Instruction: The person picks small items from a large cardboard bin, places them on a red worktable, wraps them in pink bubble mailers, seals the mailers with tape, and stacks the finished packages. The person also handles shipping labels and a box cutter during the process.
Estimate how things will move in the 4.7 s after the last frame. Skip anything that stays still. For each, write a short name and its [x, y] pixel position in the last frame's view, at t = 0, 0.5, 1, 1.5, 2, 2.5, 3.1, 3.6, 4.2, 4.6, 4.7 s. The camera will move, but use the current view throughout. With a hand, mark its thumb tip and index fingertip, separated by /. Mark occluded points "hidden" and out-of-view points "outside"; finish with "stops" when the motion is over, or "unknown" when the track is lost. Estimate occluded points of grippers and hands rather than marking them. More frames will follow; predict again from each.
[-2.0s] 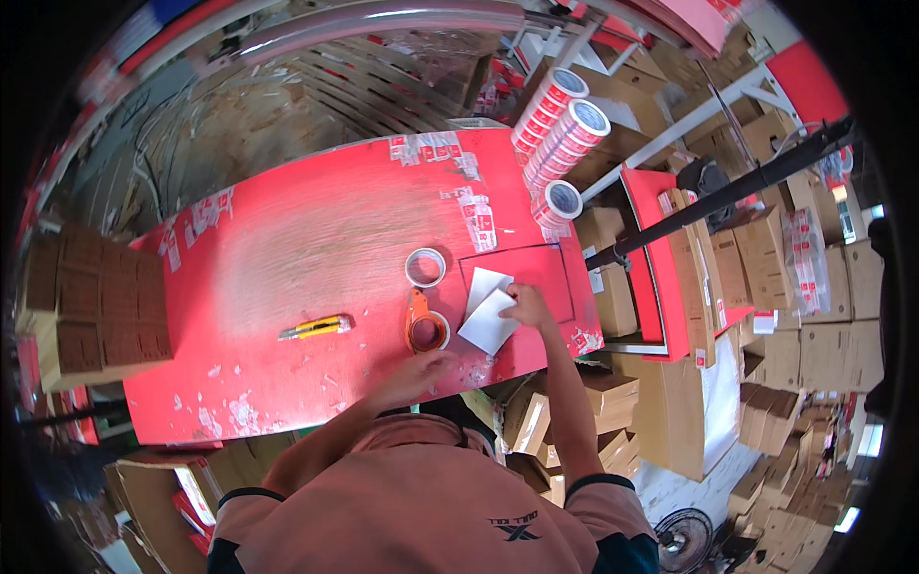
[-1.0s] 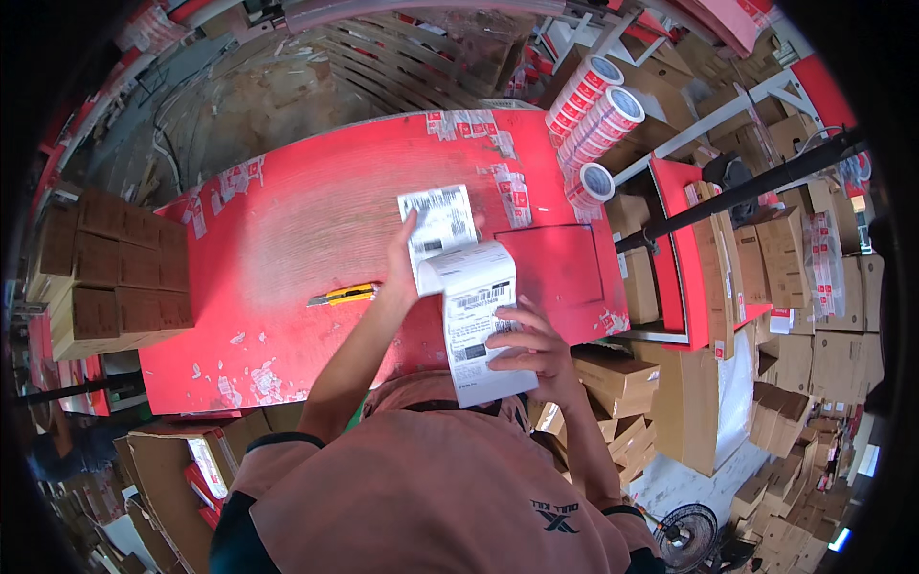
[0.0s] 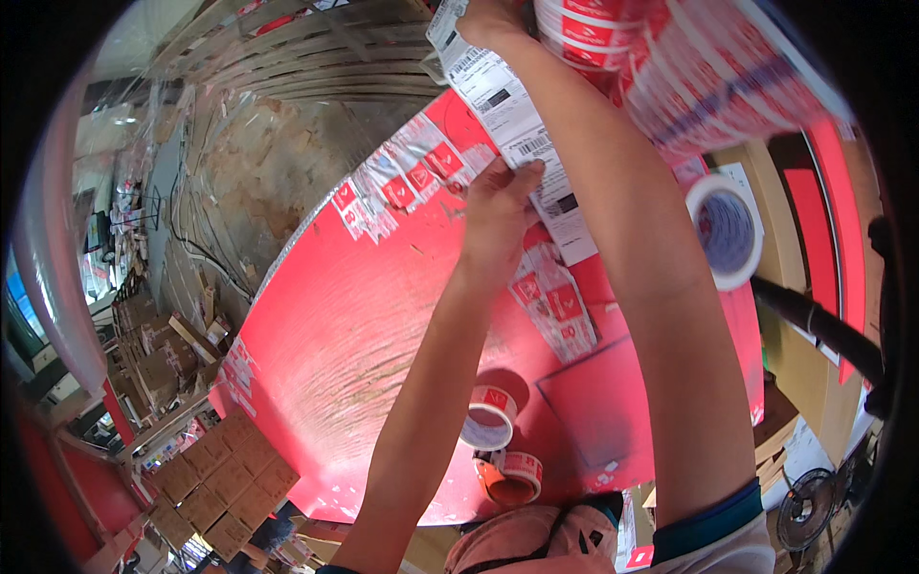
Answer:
strip of white shipping labels: [514, 129] [536, 137] [589, 231] [621, 303] [619, 282] stops
thin roll of printed tape: [485, 419] [485, 419] [485, 419] [589, 209] [590, 237] stops
left hand: [536, 163]/[545, 152] [540, 167]/[536, 153] [557, 343]/[537, 301] [601, 229]/[576, 149] [412, 493]/[387, 486] outside outside outside outside [448, 537]/[443, 524] [455, 526]/[453, 514]
right hand: [469, 27]/[479, 18] [371, 160]/[374, 110] [604, 385]/[629, 355] [614, 431]/[638, 409] [532, 519]/[536, 511] [476, 560]/[469, 558] [494, 565]/[487, 557] [518, 552]/[514, 543] [580, 518]/[587, 506] [634, 533]/[637, 528] [643, 536]/[646, 533]

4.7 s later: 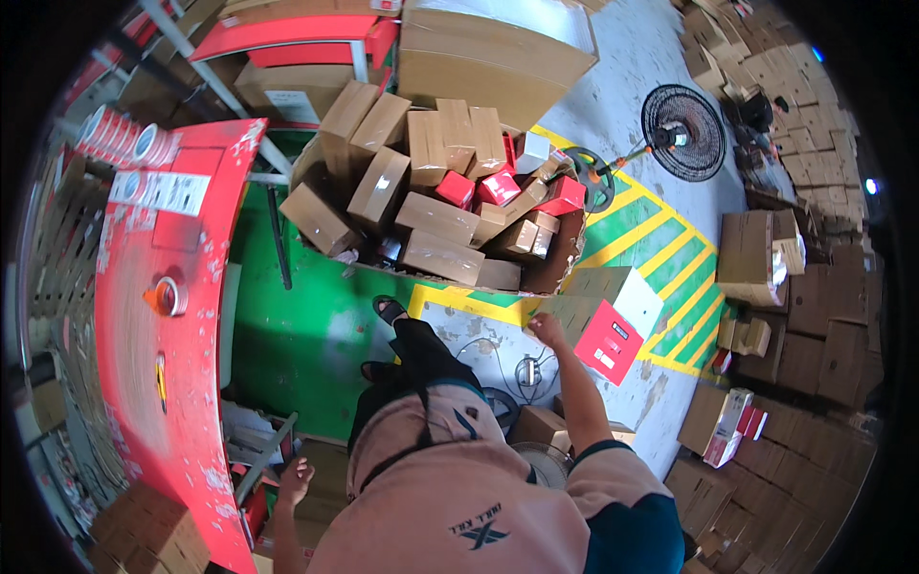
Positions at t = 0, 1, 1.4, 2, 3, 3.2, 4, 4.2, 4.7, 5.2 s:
orange tape dispenser: [165, 297] [165, 297] [165, 297] [165, 297] [126, 424] [125, 420] [218, 290] [249, 285] [96, 408] [138, 402]
yellow box cutter: [161, 382] [161, 382] [161, 382] [135, 267] stops
long narrow cardboard box: hidden [286, 290] [153, 449] [152, 453] [185, 434] [185, 434] [216, 421] [203, 338] [154, 447] [154, 447]
left hand: [311, 470]/[304, 461] [359, 344]/[312, 248] [183, 448]/[151, 438] [192, 483]/[158, 454] [196, 445]/[202, 440] [180, 459]/[178, 457] [227, 444]/[220, 409] [234, 423]/[199, 379] [130, 474]/[136, 443] [190, 474]/[193, 468]
right hand: [526, 323]/[532, 320] [312, 348]/[264, 313] [139, 381]/[131, 373] [150, 266]/[149, 251] [127, 408]/[134, 397] [125, 404]/[133, 397] [222, 286]/[237, 292] [244, 298]/[247, 298] [109, 399]/[111, 384] [141, 396]/[149, 383]

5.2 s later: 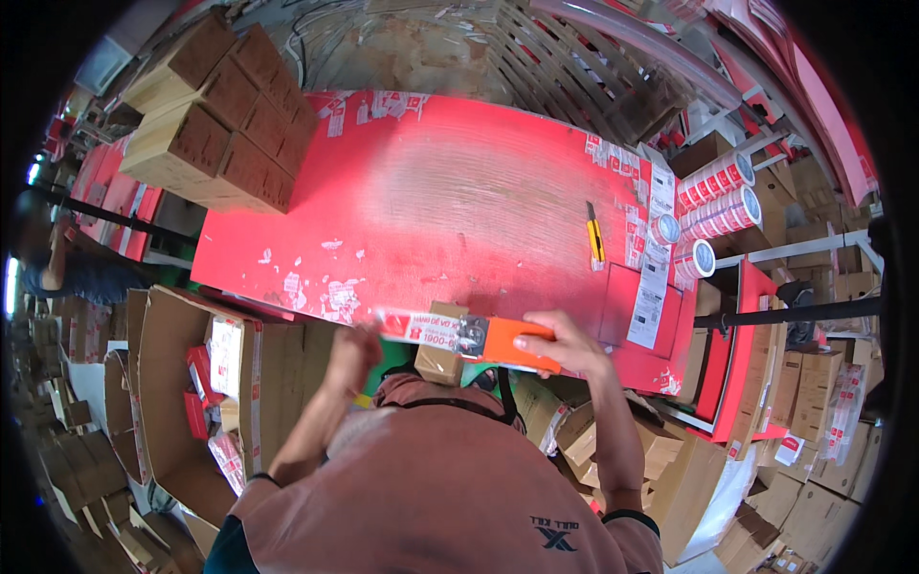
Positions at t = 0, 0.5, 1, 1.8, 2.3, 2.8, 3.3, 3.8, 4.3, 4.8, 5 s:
orange tape dispenser: [510, 342] [515, 356] [593, 320] [592, 328] stops
long narrow cardboard box: [442, 344] [447, 353] [409, 312] [409, 269] stops
white shipping label: hidden hidden hidden hidden hidden [627, 326] [614, 492] [449, 277] [455, 268] [454, 283] [451, 282]
left hand: [372, 315]/[382, 324] [423, 378]/[452, 298] [410, 369]/[433, 339] [404, 288]/[410, 244] [621, 335]/[618, 333] [633, 295]/[630, 297] [620, 332]/[617, 330] [425, 255]/[427, 245] [443, 285]/[442, 253] [442, 298]/[454, 247] [435, 303]/[452, 245]
right hand: [514, 341]/[522, 348] [521, 353]/[520, 367] [568, 325]/[589, 321] [442, 316]/[441, 297] [622, 369]/[629, 362] [645, 316]/[643, 308] [616, 490]/[616, 490] [446, 267]/[442, 249] [464, 280]/[480, 256] [452, 259]/[465, 239] [452, 291]/[463, 241]

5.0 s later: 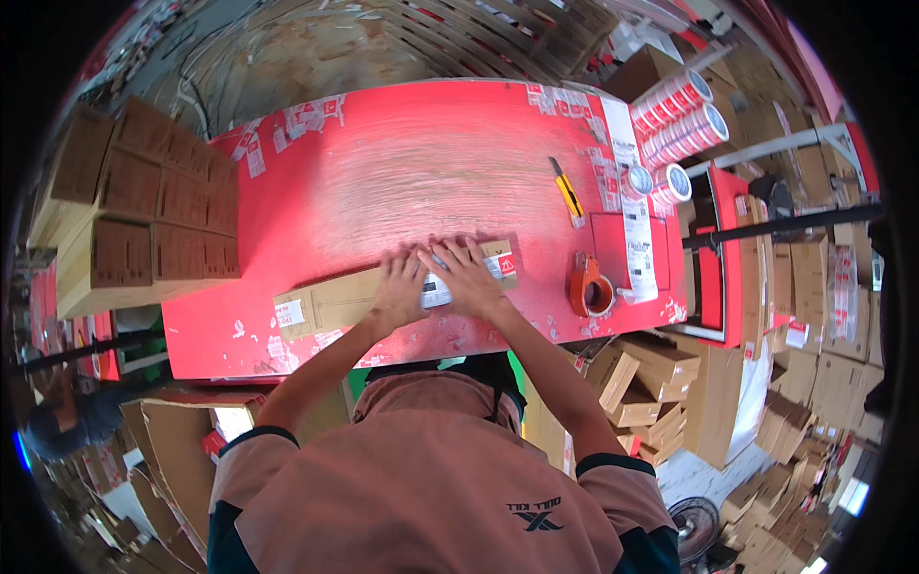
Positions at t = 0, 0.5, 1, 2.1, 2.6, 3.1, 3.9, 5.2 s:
orange tape dispenser: [590, 287] [590, 287] [590, 287] [590, 287] [590, 287] [590, 287] [593, 341] [582, 350]
long narrow cardboard box: [396, 288] [358, 221] hidden hidden hidden hidden hidden hidden
wide printed cardboard box: hidden hidden outside outside outside [609, 491] [543, 280] [487, 249]
left hand: [427, 312]/[425, 249] [329, 154]/[361, 183] [516, 419]/[531, 398] outside/[453, 565] outside [565, 562]/[613, 555] [600, 283]/[586, 304] [423, 170]/[413, 188]
right hand: [441, 296]/[436, 242] [584, 238]/[589, 225] [531, 444]/[535, 442] outside/[402, 569] outside [589, 480]/[582, 453] [600, 374]/[604, 349] [577, 357]/[576, 349]

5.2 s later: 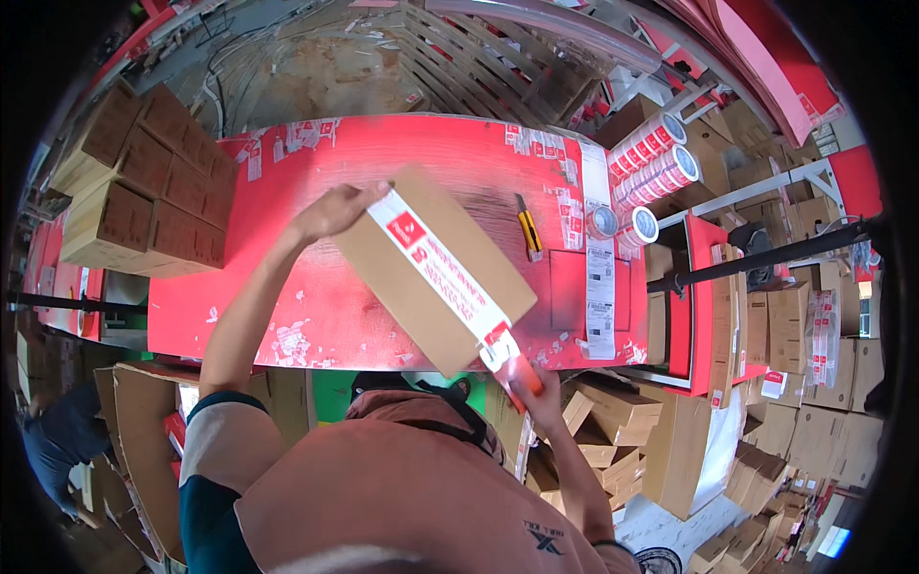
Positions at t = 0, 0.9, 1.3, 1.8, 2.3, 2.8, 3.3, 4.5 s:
orange tape dispenser: [517, 373] [330, 109] [438, 235] [471, 296] [497, 314] stops
wide printed cardboard box: [434, 268] [385, 196] [394, 190] [386, 185] [386, 181] [403, 238] [421, 242] [389, 238]
white shipping label: hidden hidden hidden hidden hidden hidden [591, 347] [410, 233]
left hand: [382, 190]/[377, 207] [284, 164]/[316, 161] [319, 134]/[315, 131] [434, 276]/[457, 262] [324, 217]/[334, 205] [381, 226]/[360, 208] [577, 372]/[577, 368] [334, 346]/[338, 336]
right hand: [511, 380]/[513, 373] [371, 122]/[362, 132] [458, 222]/[448, 219] [430, 300]/[444, 297] [393, 297]/[443, 264] [513, 300]/[520, 289] [593, 375]/[597, 370] [383, 207]/[404, 173]

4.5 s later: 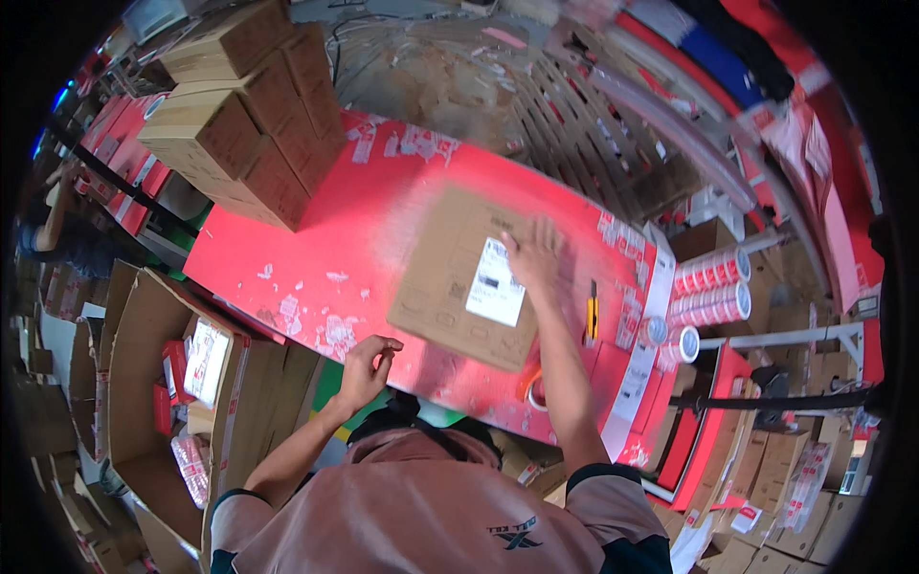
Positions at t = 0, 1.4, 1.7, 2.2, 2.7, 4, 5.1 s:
red box in bubble wrap: [191, 468] [191, 468] [191, 468] [195, 471] [163, 457] stops
white-backed blister pack: hidden hidden hidden hidden hidden [237, 363] [242, 334]
left hand: [387, 357]/[395, 349] [272, 379]/[270, 385] [281, 388]/[281, 378] [227, 431]/[228, 430] [211, 405]/[208, 405] [221, 379]/[221, 395] [242, 363]/[239, 361]
right hand: [483, 249]/[511, 224] [344, 355]/[329, 304] [350, 349]/[332, 301] [349, 338]/[338, 296] [352, 335]/[341, 293] [346, 340]/[335, 301] [349, 337]/[340, 295]

